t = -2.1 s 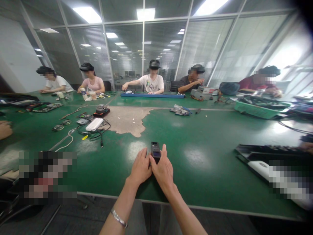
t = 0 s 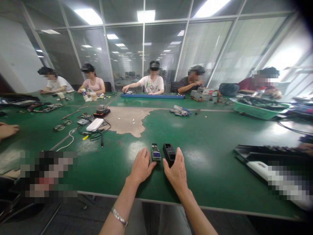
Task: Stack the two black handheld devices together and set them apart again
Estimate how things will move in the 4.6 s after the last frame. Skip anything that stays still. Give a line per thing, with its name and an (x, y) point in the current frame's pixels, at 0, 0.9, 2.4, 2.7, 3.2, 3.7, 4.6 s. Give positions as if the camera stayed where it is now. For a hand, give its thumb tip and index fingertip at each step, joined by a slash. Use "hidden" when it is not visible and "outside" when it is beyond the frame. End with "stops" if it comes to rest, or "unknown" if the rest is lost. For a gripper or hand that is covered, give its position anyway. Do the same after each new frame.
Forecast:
black handheld device casing: (169, 153) (169, 154) (155, 152) (155, 152) (155, 152) (163, 146) (168, 153)
right hand: (165, 159)/(179, 148) (166, 159)/(179, 149) (153, 156)/(165, 144) (151, 158)/(165, 146) (152, 156)/(164, 145) (160, 149)/(174, 139) (165, 157)/(180, 148)

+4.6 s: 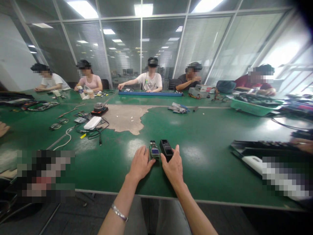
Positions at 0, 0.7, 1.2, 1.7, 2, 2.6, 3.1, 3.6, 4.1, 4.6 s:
black handheld device casing: (166, 149) (168, 150) (163, 146) (157, 146) (155, 147) (153, 150) (153, 149) (153, 149) (154, 146) (160, 144)
right hand: (163, 154)/(178, 145) (166, 153)/(180, 146) (162, 150)/(177, 142) (155, 149)/(170, 139) (152, 149)/(167, 139) (152, 155)/(167, 144) (150, 153)/(165, 143) (150, 153)/(166, 143) (151, 150)/(167, 140) (157, 148)/(175, 138)

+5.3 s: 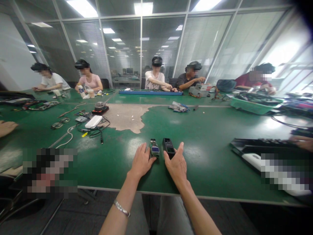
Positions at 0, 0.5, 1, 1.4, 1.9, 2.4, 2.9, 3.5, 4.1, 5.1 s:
black handheld device casing: (169, 148) (169, 147) (169, 148) (169, 149) (162, 143) (156, 144) (154, 146) stops
right hand: (166, 152)/(183, 143) (164, 153)/(182, 144) (167, 152)/(182, 144) (168, 152)/(182, 144) (162, 146)/(178, 137) (154, 145)/(169, 135) (152, 149)/(166, 139) (151, 153)/(167, 143) (152, 154)/(168, 144) (152, 152)/(166, 142)

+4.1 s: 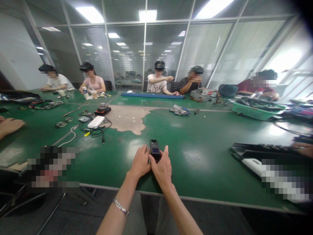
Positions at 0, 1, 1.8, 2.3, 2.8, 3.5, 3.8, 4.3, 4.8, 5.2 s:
black handheld device casing: (155, 149) (155, 148) (164, 141) (167, 149) (167, 149) (167, 149) (168, 149) (158, 143) (156, 143) (155, 145)
right hand: (152, 155)/(167, 146) (152, 153)/(166, 144) (161, 145)/(179, 137) (164, 151)/(180, 145) (163, 154)/(177, 148) (165, 154)/(178, 146) (167, 152)/(179, 144) (156, 148)/(171, 139) (153, 147)/(167, 137) (152, 149)/(166, 139)

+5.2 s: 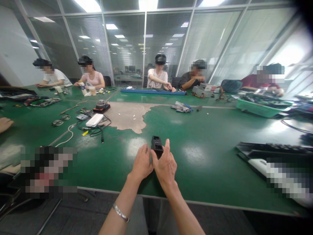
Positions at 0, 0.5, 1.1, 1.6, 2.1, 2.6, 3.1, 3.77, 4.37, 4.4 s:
black handheld device casing: (157, 146) (157, 148) (157, 148) (157, 148) (162, 143) (172, 147) (171, 150) stops
right hand: (155, 150)/(169, 140) (154, 154)/(171, 143) (153, 153)/(169, 143) (154, 152)/(168, 143) (159, 148)/(175, 139) (169, 151)/(187, 144) (167, 154)/(185, 147) (168, 156)/(177, 152) stops

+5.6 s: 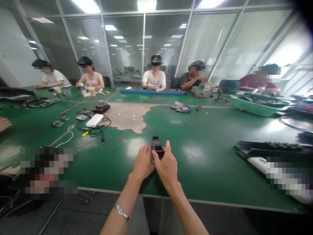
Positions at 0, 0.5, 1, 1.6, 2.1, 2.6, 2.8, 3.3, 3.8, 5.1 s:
black handheld device casing: (158, 146) (158, 148) (158, 149) (158, 150) (157, 149) (167, 140) (172, 144) (172, 150) stops
left hand: (153, 159)/(153, 148) (154, 160)/(153, 150) (153, 159)/(153, 149) (154, 159)/(155, 151) (154, 158)/(153, 152) (159, 162)/(155, 149) stops
right hand: (155, 151)/(168, 141) (155, 154)/(168, 144) (155, 154)/(170, 145) (153, 154)/(168, 143) (155, 153)/(168, 143) (164, 145)/(182, 136) (169, 148)/(186, 139) (170, 153)/(184, 145) stops

